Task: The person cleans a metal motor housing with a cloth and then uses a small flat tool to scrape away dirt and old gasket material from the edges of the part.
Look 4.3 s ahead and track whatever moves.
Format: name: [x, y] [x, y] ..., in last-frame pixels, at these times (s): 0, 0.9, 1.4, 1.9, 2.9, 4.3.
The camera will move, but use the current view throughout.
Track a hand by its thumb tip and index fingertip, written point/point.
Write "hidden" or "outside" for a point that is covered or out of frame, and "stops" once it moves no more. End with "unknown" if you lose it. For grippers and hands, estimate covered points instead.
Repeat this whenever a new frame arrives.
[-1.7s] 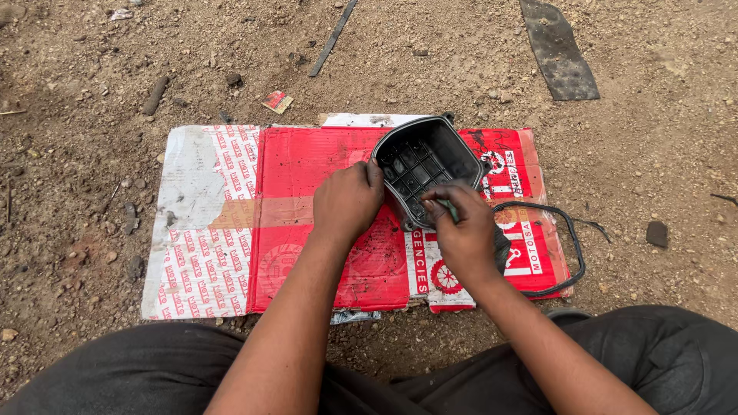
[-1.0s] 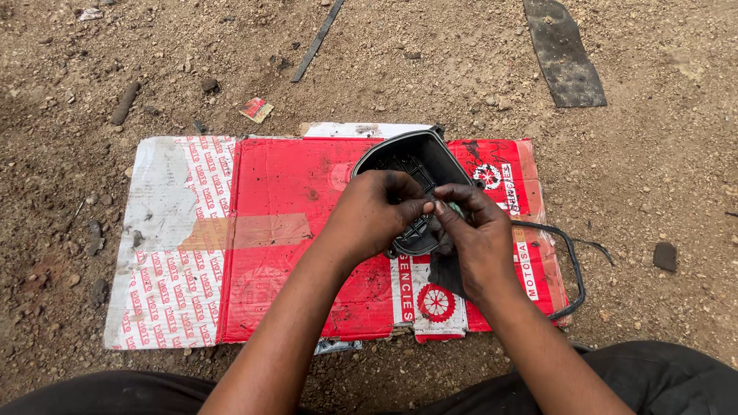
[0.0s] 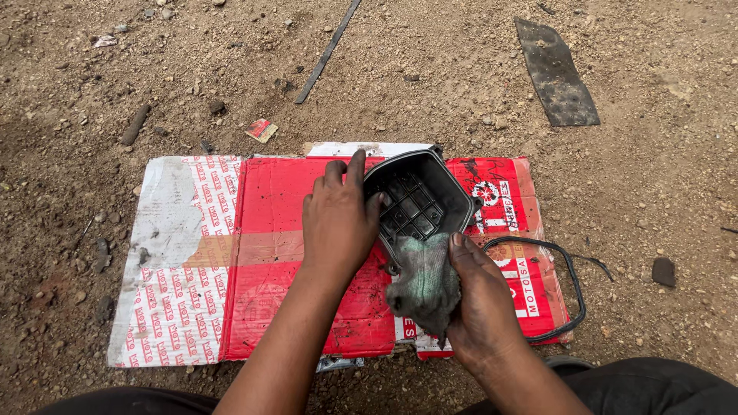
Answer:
black metal motor housing: [416, 204] [389, 258] [393, 260] [392, 261] [396, 252] [353, 261]
dark greasy cloth: [424, 284] [401, 349] [395, 352] [393, 352] [405, 339] [455, 297]
left hand: [378, 196]/[357, 157] [393, 207]/[382, 190] [409, 200]/[403, 189] [405, 200]/[401, 190] [392, 189]/[388, 182] [455, 237]/[447, 219]
right hand: [460, 241]/[438, 238] [423, 282]/[421, 257] [417, 276]/[425, 253] [419, 283]/[428, 249] [523, 232]/[536, 210] [494, 247]/[497, 207]

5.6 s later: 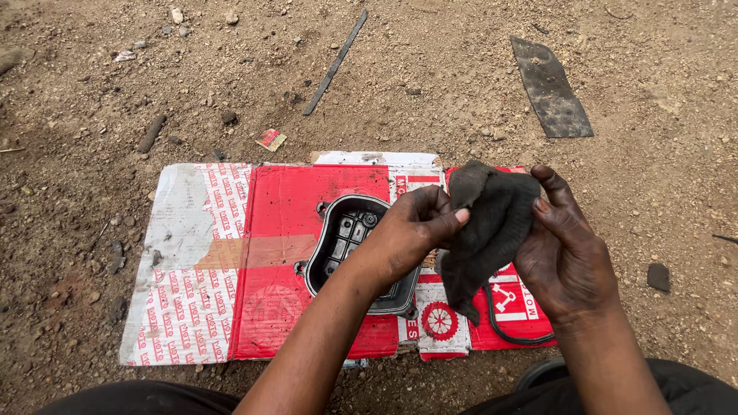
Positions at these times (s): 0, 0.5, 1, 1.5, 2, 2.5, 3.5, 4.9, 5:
black metal motor housing: [361, 252] [361, 252] [361, 252] [361, 252] [361, 252] [361, 252] [380, 250] [399, 267] [400, 265]
dark greasy cloth: [488, 231] [487, 237] [491, 199] [485, 218] [509, 236] [471, 254] [371, 271] [404, 257] [401, 258]
left hand: [469, 207]/[457, 222] [430, 175]/[429, 187] [469, 228]/[466, 221] [482, 256]/[473, 253] [494, 264]/[479, 251] [475, 230]/[470, 216] [365, 190]/[369, 175] [405, 211]/[425, 198] [402, 211]/[423, 196]
right hand: [541, 203]/[530, 169] [505, 219]/[522, 162] [480, 227]/[519, 162] [492, 210]/[523, 149] [524, 215]/[531, 154] [502, 215]/[526, 146] [390, 309]/[356, 282] [397, 286]/[391, 277] [396, 288]/[389, 277]

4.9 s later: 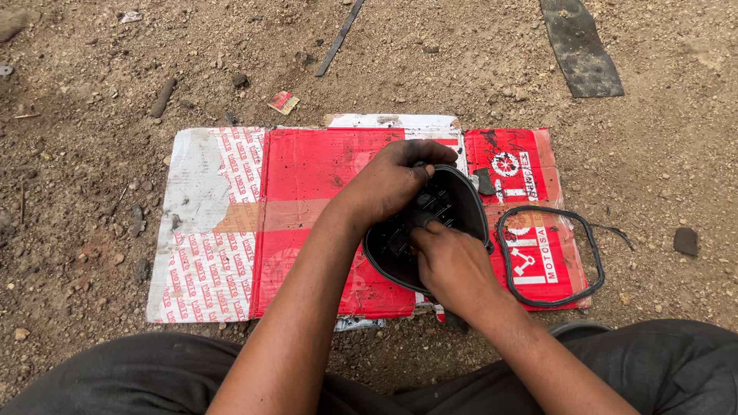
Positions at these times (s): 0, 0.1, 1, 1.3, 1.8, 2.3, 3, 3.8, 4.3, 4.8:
dark greasy cloth: [429, 219] [426, 220] [415, 225] [410, 234] [417, 212] [420, 211] [417, 208] [396, 251] [460, 304] [481, 302]
left hand: [431, 171]/[451, 159] [428, 172]/[450, 156] [430, 175]/[454, 165] [419, 177]/[441, 164] [400, 178]/[416, 161] [401, 177]/[418, 166] [403, 171]/[414, 162] [398, 168]/[409, 161] stops
right hand: [420, 250]/[414, 241] [419, 251]/[412, 241] [412, 251]/[407, 248] [405, 256]/[400, 252] [416, 244]/[409, 241] [421, 240]/[413, 240] [415, 236]/[413, 232] [401, 273]/[398, 273] [397, 270]/[398, 275] [410, 258]/[412, 266]

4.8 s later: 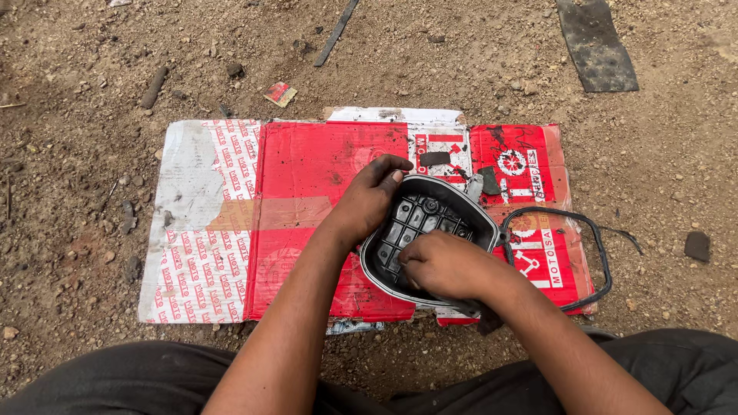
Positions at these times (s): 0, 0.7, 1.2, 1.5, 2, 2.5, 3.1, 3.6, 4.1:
black metal motor housing: [428, 240] [436, 242] [433, 232] [434, 233] [420, 233] [411, 203] [408, 201] [405, 208] [401, 211]
dark greasy cloth: [484, 316] [483, 331] [477, 321] [475, 320] [466, 288] [613, 152] [436, 214] [432, 231] [449, 279]
left hand: [399, 174]/[408, 168] [420, 176]/[395, 180] [416, 167]/[394, 171] [418, 167]/[396, 171] [413, 168]/[385, 176] [398, 138]/[368, 148] [431, 152]/[419, 144] [428, 158]/[419, 154] [425, 161]/[415, 160]
right hand: [412, 268]/[414, 275] [402, 265]/[398, 264] [406, 270]/[404, 274] [408, 268]/[407, 275] [430, 246]/[427, 253] [651, 133]/[645, 82] [441, 250]/[422, 242] [431, 261]/[426, 256] [440, 229]/[435, 226]

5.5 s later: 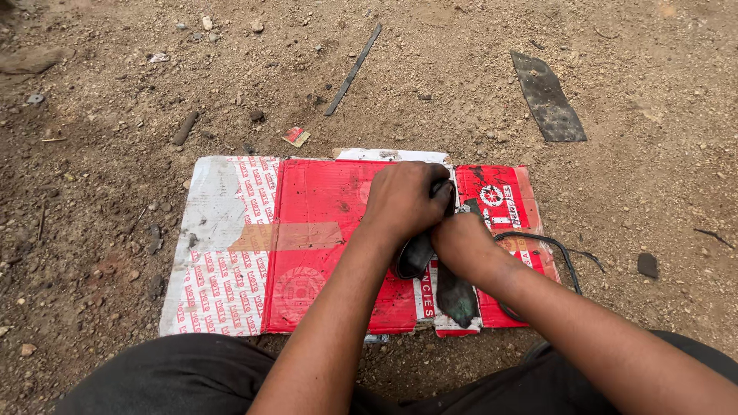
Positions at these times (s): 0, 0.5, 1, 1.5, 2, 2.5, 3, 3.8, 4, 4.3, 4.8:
black metal motor housing: [421, 228] [422, 229] [430, 220] [442, 214] [449, 216] [445, 206] [433, 214] [476, 252] [505, 276] stops
dark greasy cloth: [455, 288] [460, 268] [445, 231] [410, 306] [421, 260] [398, 287] [508, 240] [643, 202] [609, 223] [607, 225] [635, 223]
left hand: [449, 189]/[442, 186] [447, 186]/[438, 185] [440, 170]/[432, 171] [441, 185]/[440, 169] [434, 197]/[434, 176] [436, 199]/[428, 173] [387, 194]/[372, 199] [434, 201]/[437, 193] [648, 313]/[630, 245] [719, 320]/[715, 296] [678, 360]/[699, 333]
right hand: [445, 249]/[445, 252] [470, 267]/[465, 266] [439, 278]/[439, 276] [413, 289]/[414, 295] [421, 297]/[420, 298] [410, 277]/[411, 277] [558, 242]/[549, 208] [687, 214]/outside [631, 214]/[728, 168] [627, 211]/[624, 210] [704, 200]/[647, 164]

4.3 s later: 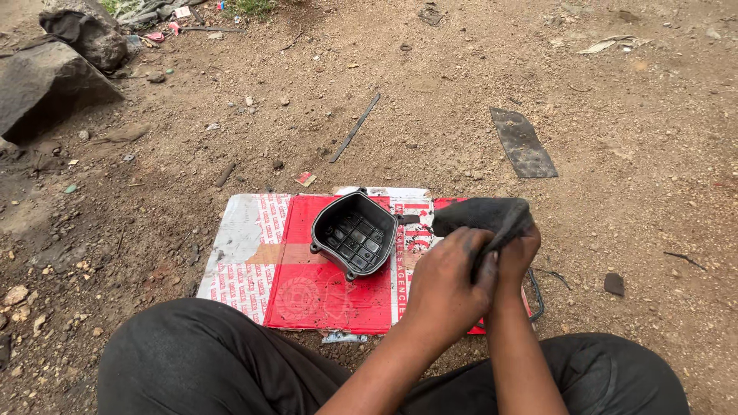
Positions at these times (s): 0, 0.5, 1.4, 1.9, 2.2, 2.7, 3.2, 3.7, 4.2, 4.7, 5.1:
black metal motor housing: [354, 234] [354, 234] [355, 223] [351, 215] [361, 212] [377, 227] [387, 223] [392, 204] [381, 213] [379, 220] [378, 219]
dark greasy cloth: [490, 221] [504, 217] [388, 327] [397, 329] stops
small flat metal scraper blade: [431, 246] [431, 246] [431, 246] [427, 242] [430, 241] [457, 237] [462, 250] [451, 236] [455, 221] [429, 212] [416, 226]
left hand: [493, 257]/[491, 241] [493, 297]/[505, 277] [329, 211]/[310, 232] [325, 207]/[305, 224] [332, 224]/[318, 235] [346, 221]/[337, 242] [382, 233]/[372, 266] [391, 236]/[388, 192] [388, 212]/[364, 216] [375, 199]/[374, 213] [368, 202]/[379, 212]
right hand: [504, 210]/[507, 211] [534, 194]/[497, 172] [403, 317]/[399, 308] [425, 248]/[412, 241] [424, 242]/[421, 233] [452, 200]/[451, 197] [467, 185]/[441, 198] [444, 226]/[442, 207] [456, 206]/[459, 204] [449, 201]/[459, 204] [425, 226]/[423, 209]

